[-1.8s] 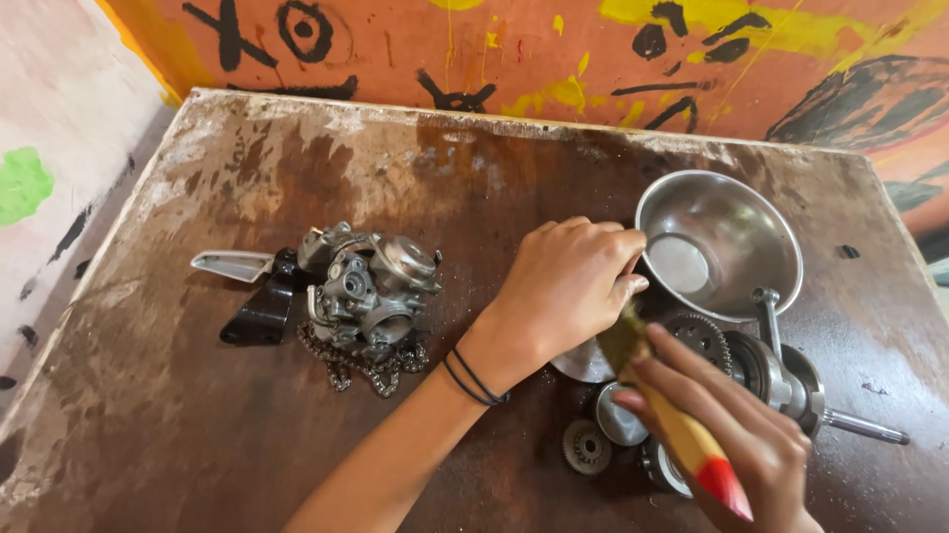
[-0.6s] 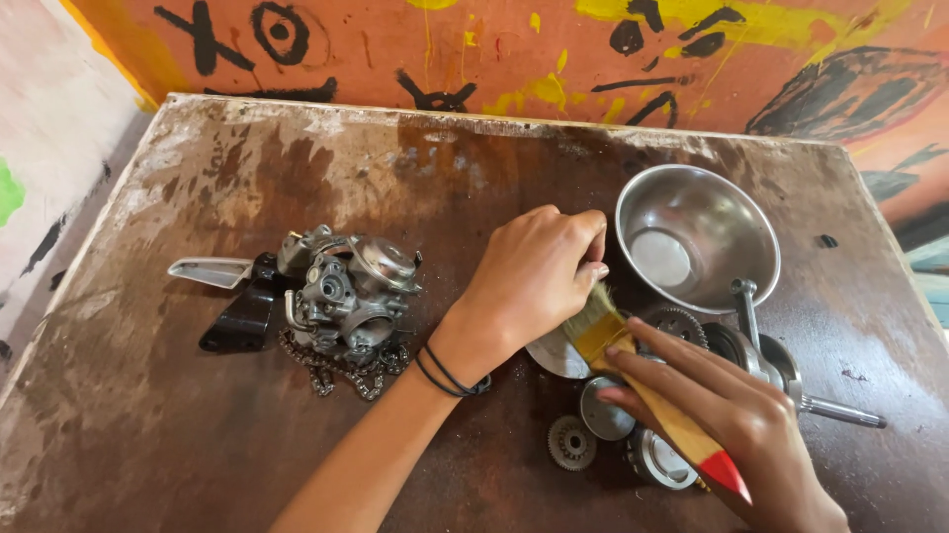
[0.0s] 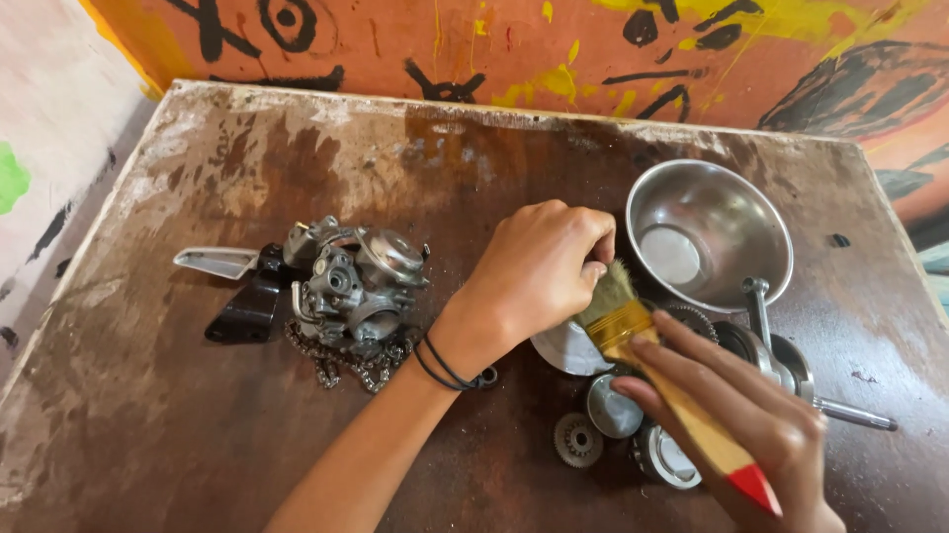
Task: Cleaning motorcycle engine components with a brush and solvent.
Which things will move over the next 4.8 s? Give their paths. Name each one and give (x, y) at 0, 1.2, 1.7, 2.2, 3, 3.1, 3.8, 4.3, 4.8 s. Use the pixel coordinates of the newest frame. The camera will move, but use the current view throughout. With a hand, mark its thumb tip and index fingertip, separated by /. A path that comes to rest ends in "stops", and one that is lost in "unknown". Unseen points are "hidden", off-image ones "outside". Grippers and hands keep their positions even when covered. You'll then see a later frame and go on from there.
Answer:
wooden paintbrush with red tip: (670, 385) (660, 386) (680, 389) (713, 387) (753, 252) (754, 256) (736, 238) (734, 233) (715, 230)
grey metal carburetor: (356, 286) (356, 286) (356, 286) (356, 286) (350, 298) (353, 295) (427, 381) (450, 451) (447, 441)
left hand: (600, 269)/(596, 261) (596, 272)/(591, 269) (606, 270)/(593, 266) (617, 289)/(602, 264) (369, 364)/(295, 221) (369, 365)/(301, 228) (430, 452)/(423, 309) outside/(405, 326) (419, 346)/(436, 336)
right hand: (623, 383)/(642, 344) (619, 386)/(634, 348) (629, 376)/(648, 343) (715, 381)/(729, 348) (718, 266)/(721, 247) (720, 270)/(718, 252) (704, 260)/(710, 238) (698, 256)/(702, 234) (697, 250)/(682, 227)

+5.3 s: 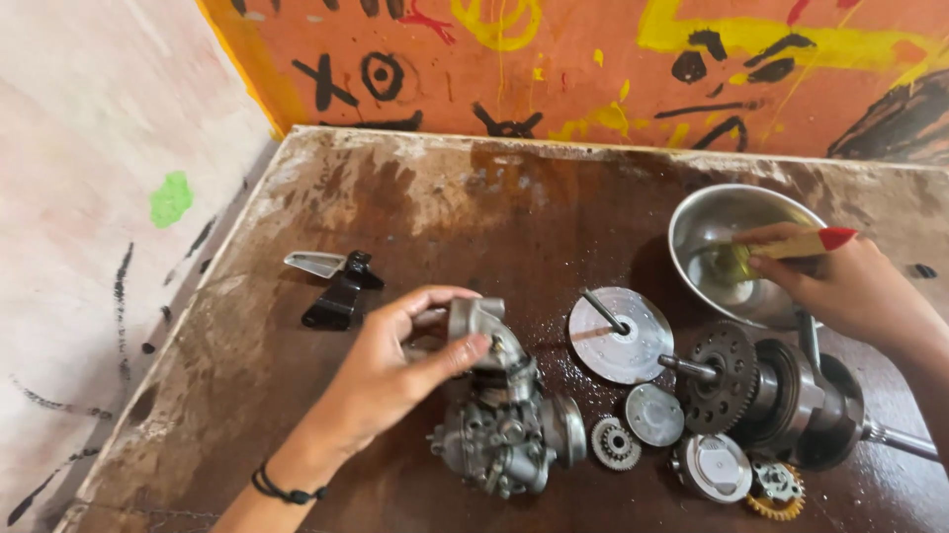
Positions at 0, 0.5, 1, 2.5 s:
wooden paintbrush with red tip: (780, 250) (776, 238) (760, 233) (654, 461)
grey metal carburetor: (501, 407) (523, 468) (501, 421) (510, 407)
left hand: (479, 347)/(480, 304) (526, 478)/(529, 390) (513, 444)/(502, 359) (550, 443)/(523, 362)
right hand: (750, 264)/(745, 244) (761, 260)/(752, 237) (748, 254)/(746, 227) (717, 508)/(703, 446)

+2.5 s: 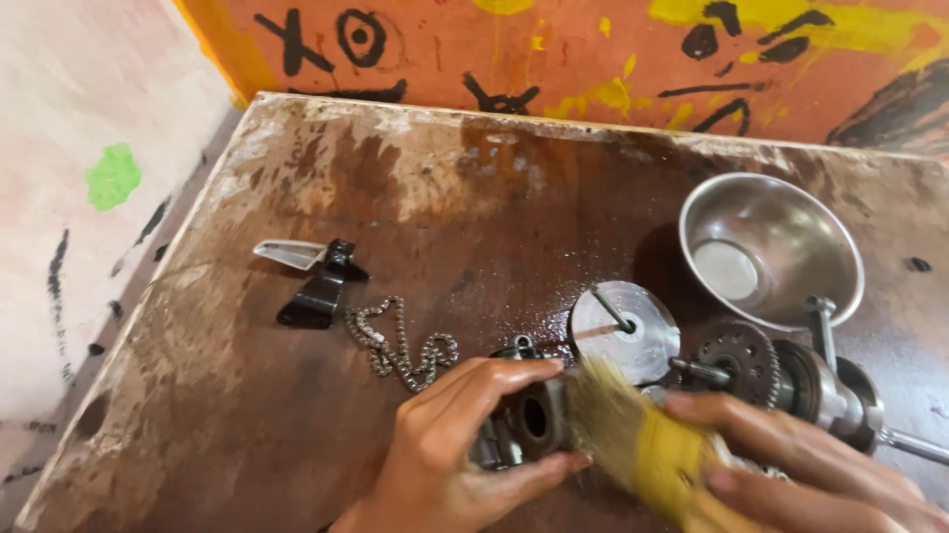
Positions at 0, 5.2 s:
grey metal carburetor: (531, 417) (591, 417)
left hand: (575, 457)/(548, 370) (589, 410)/(595, 337)

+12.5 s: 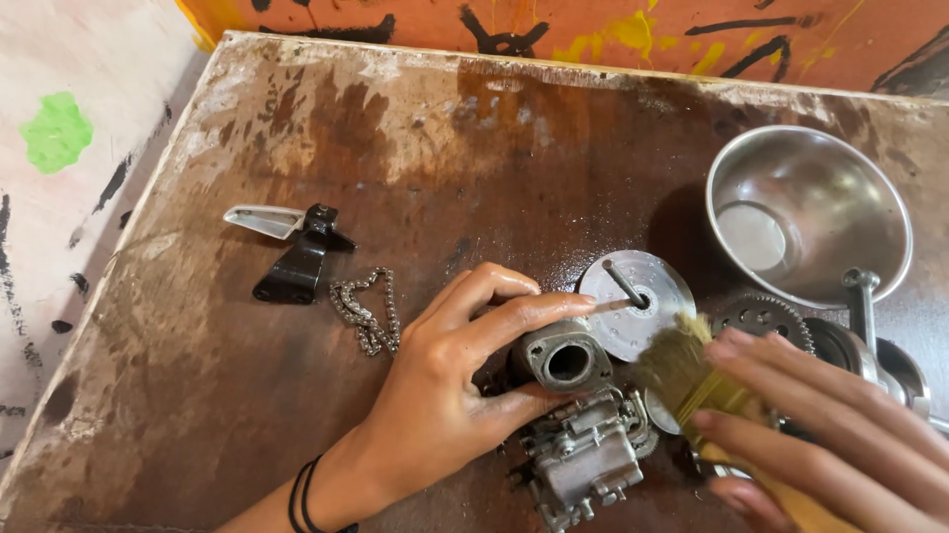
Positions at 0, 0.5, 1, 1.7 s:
wooden paintbrush with red tip: (734, 432) (699, 434) (696, 438) (703, 455)
left hand: (570, 396)/(587, 303) (568, 413)/(601, 316) (570, 418)/(609, 323) (567, 415)/(608, 323)
right hand: (710, 477)/(705, 409) (648, 479)/(633, 405) (640, 476)/(632, 394) (646, 503)/(633, 415)

